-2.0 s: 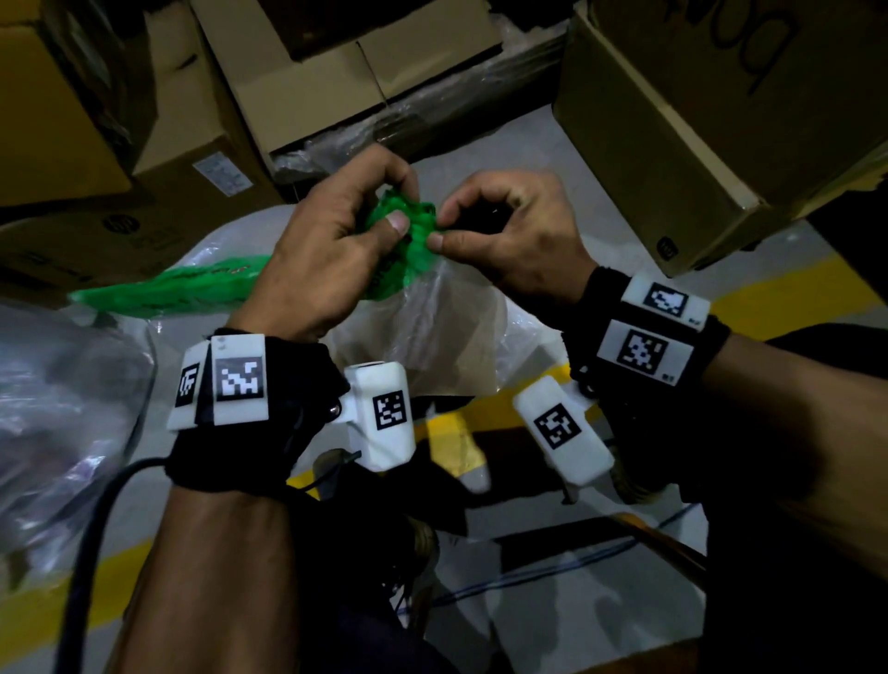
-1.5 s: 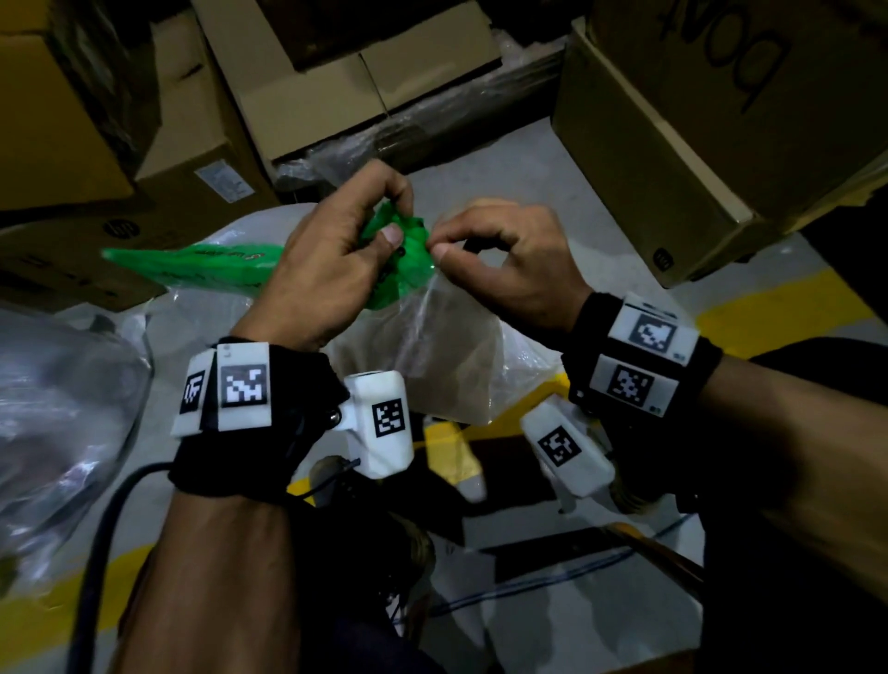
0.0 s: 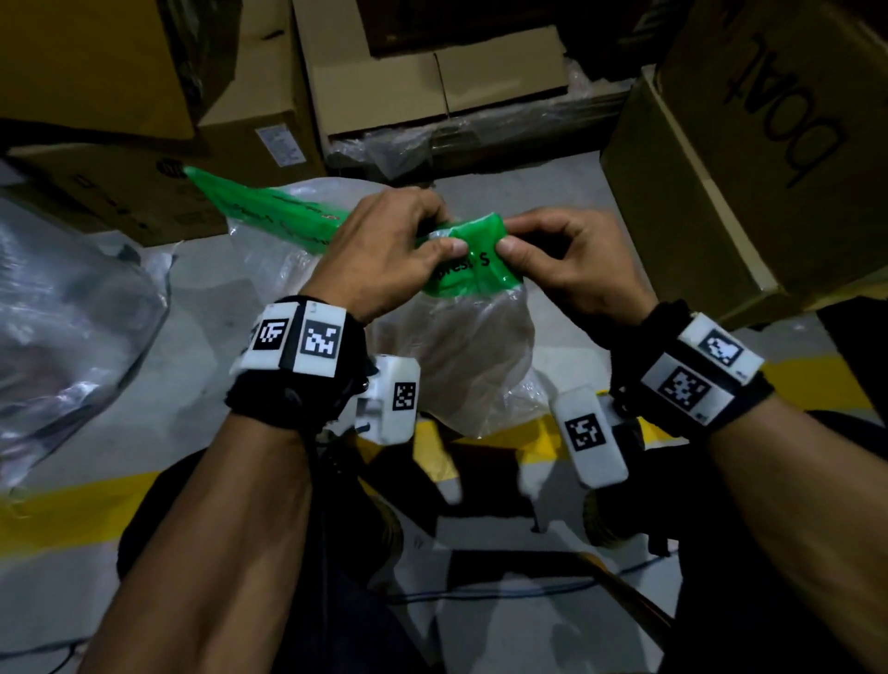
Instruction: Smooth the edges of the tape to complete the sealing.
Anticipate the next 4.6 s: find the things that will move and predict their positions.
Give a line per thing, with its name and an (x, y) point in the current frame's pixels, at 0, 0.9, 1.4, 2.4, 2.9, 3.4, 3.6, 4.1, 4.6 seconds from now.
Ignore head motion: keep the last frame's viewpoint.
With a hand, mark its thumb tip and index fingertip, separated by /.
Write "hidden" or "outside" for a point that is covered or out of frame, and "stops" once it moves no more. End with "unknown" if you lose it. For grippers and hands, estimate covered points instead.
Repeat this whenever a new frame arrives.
clear plastic parcel bag with green tape: (409, 306) (417, 303) (423, 310) (435, 307) (405, 294) (436, 287) stops
left hand: (467, 239)/(449, 237) (470, 241)/(460, 237) (490, 250)/(476, 249) (436, 249)/(435, 250) (397, 231)/(397, 230) (539, 247)/(537, 210) (542, 249)/(538, 235) (538, 240)/(530, 239) (531, 242)/(526, 240)
right hand: (499, 243)/(490, 219) (507, 233)/(500, 223) (511, 224)/(506, 230) (564, 291)/(564, 259) (546, 248)/(547, 218) (557, 263)/(559, 243) (562, 254)/(563, 243) stops

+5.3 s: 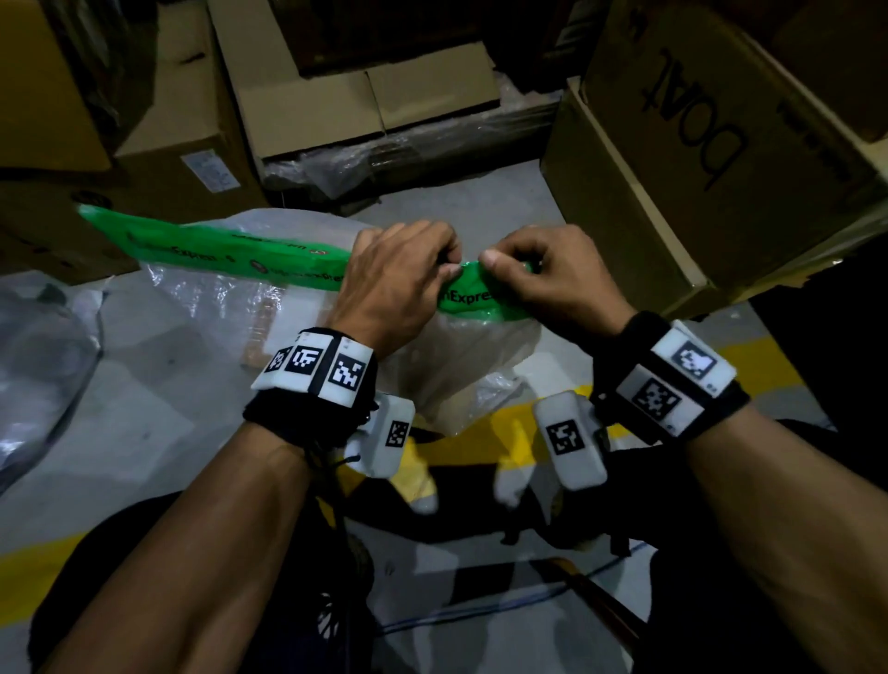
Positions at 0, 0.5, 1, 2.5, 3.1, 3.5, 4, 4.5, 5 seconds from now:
clear plastic parcel bag with green tape: (372, 314) (366, 313) (366, 314) (357, 319) (378, 328) (373, 330) (368, 337) (367, 336) (380, 334)
left hand: (456, 266)/(452, 262) (448, 259)/(445, 256) (450, 261)/(446, 257) (349, 261)/(358, 251) (390, 270)/(389, 256) (361, 279)/(365, 260) (359, 279)/(369, 271) (362, 278)/(370, 269) (388, 264)/(388, 268)
right hand: (483, 255)/(487, 273) (503, 233)/(498, 261) (505, 258)/(499, 256) (491, 255)/(492, 252) (469, 253)/(464, 242) (477, 240)/(475, 239) (396, 261)/(402, 266) (405, 256)/(411, 262) (427, 250)/(433, 258)

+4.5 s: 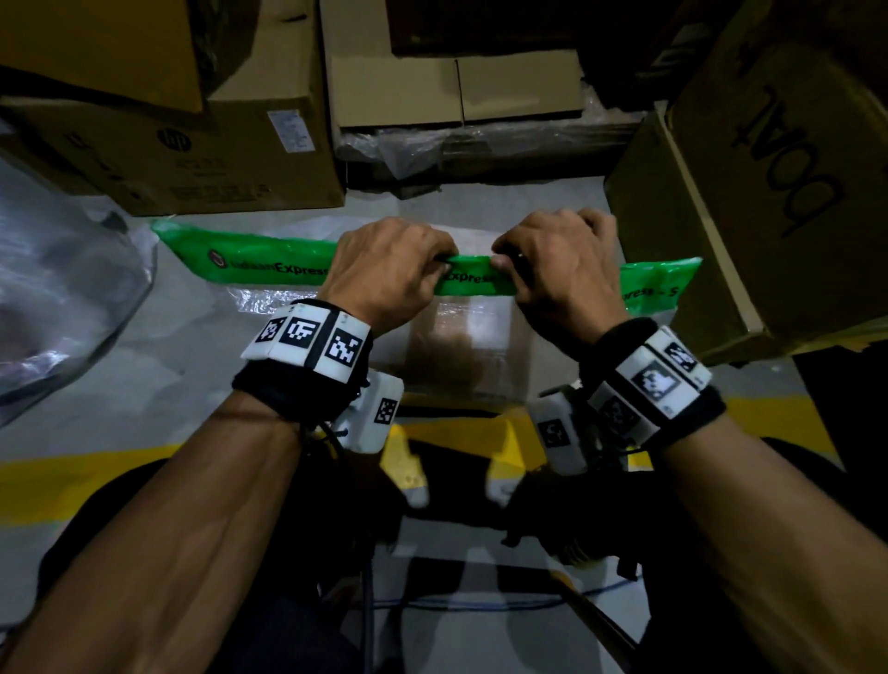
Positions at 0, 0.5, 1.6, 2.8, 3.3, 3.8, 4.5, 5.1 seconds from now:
clear plastic parcel bag with green tape: (441, 317) (454, 317) (432, 310) (428, 316) (429, 314) (429, 315) (429, 308) (409, 314)
left hand: (450, 259)/(456, 253) (480, 251)/(474, 255) (383, 247)/(394, 234) (400, 243)/(397, 246) (391, 247)/(394, 244) (419, 246)/(413, 248) (370, 250)/(369, 231) (337, 256)/(331, 237)
right hand: (498, 246)/(498, 253) (518, 244)/(520, 253) (464, 244)/(465, 245) (453, 248)/(462, 253) (450, 249)/(459, 255) (450, 254)/(459, 262) (465, 244)/(471, 254) (443, 247)/(449, 257)

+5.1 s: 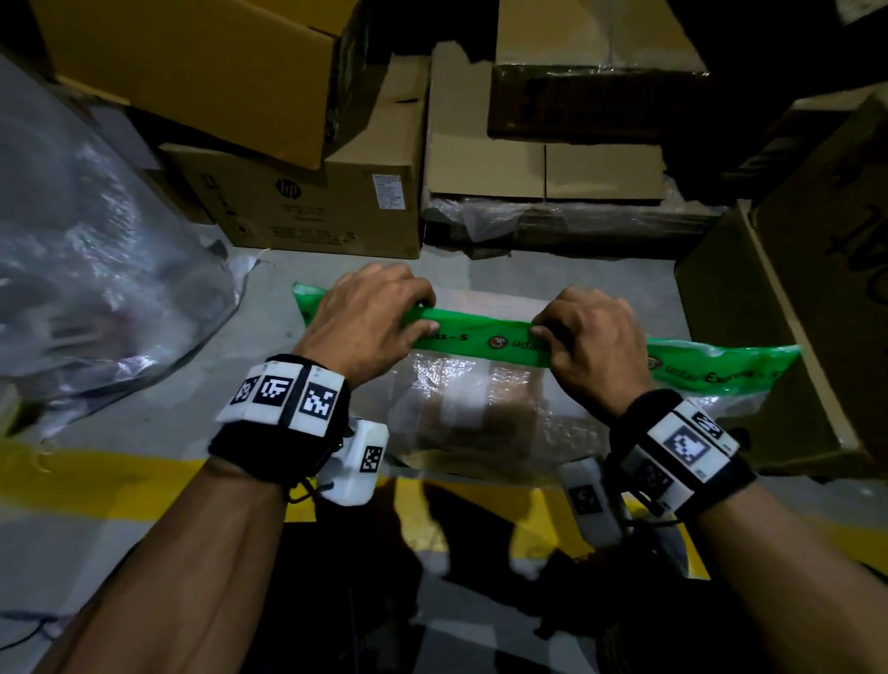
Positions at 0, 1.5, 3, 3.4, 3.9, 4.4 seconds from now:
clear plastic parcel bag with green tape: (497, 382) (480, 380) (459, 377) (459, 377) (452, 378) (450, 377)
left hand: (441, 320)/(436, 301) (384, 307)/(374, 261) (324, 290)/(318, 279) (328, 289)/(323, 278) (330, 286)/(323, 274) (333, 273)/(332, 261)
right hand: (538, 323)/(541, 332) (478, 306)/(484, 308) (401, 289)/(407, 289) (397, 282)/(404, 289) (371, 283)/(371, 278) (374, 273)/(375, 269)

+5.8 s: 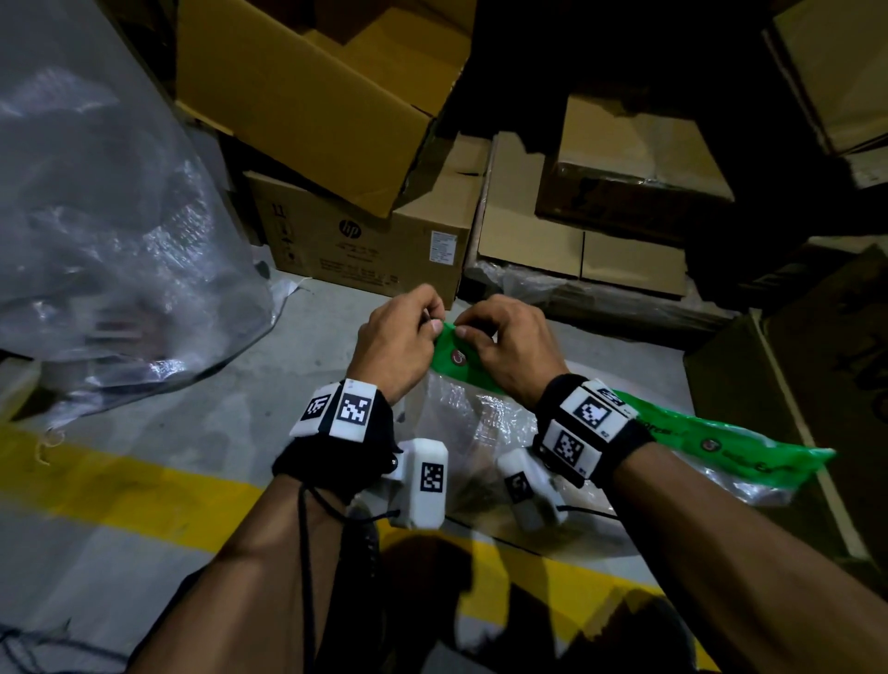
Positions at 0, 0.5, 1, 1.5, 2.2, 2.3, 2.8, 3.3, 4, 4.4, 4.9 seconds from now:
clear plastic parcel bag with green tape: (541, 434) (541, 434) (545, 439) (541, 439) (553, 437) (549, 435) (555, 437) (554, 434) (563, 453) (555, 451) (552, 447)
left hand: (439, 315)/(444, 319) (438, 303)/(450, 312) (449, 314)/(454, 325) (450, 358)/(455, 331) (474, 348)/(470, 332) (470, 345)/(466, 330) (492, 364)/(481, 328) (478, 362)/(470, 301) (507, 389)/(512, 355) (484, 364)/(483, 348) (511, 398)/(511, 363)
right hand: (460, 325)/(457, 323) (459, 324)/(464, 331) (474, 338)/(471, 333) (476, 334)/(476, 326) (517, 377)/(529, 355) (502, 386)/(511, 346) (496, 356)/(511, 346) (495, 362)/(505, 353) (536, 394)/(545, 379) (535, 398)/(548, 378) (568, 401)/(573, 391)

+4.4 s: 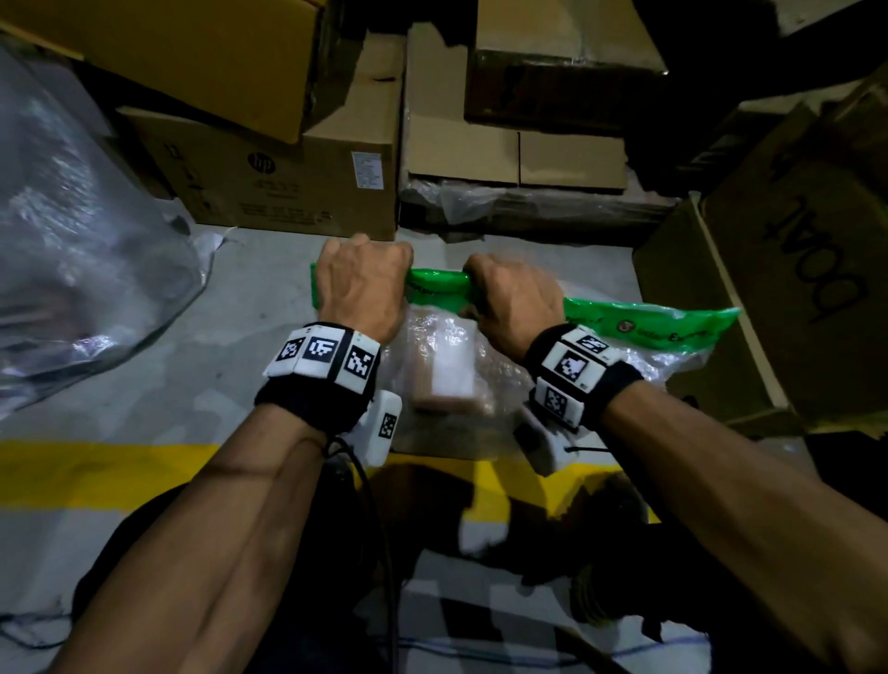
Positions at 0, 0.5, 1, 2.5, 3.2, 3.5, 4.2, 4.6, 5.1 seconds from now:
clear plastic parcel bag with green tape: (486, 354) (484, 351) (496, 358) (511, 365) (524, 359) (522, 359) (529, 348) (550, 354) (548, 353)
left hand: (401, 278)/(399, 262) (435, 309)/(430, 273) (435, 298)/(435, 277) (496, 313)/(490, 292) (575, 306)/(555, 305) (576, 303)/(555, 303) (557, 286)/(542, 282) (664, 352)/(688, 291) (667, 346)/(669, 290)
right hand: (461, 305)/(472, 284) (495, 304)/(501, 294) (557, 319)/(556, 306) (673, 359)/(672, 327) (636, 346)/(643, 329) (638, 340)/(641, 321) (684, 334)/(703, 307) (674, 329)/(675, 323) (668, 349)/(668, 317)

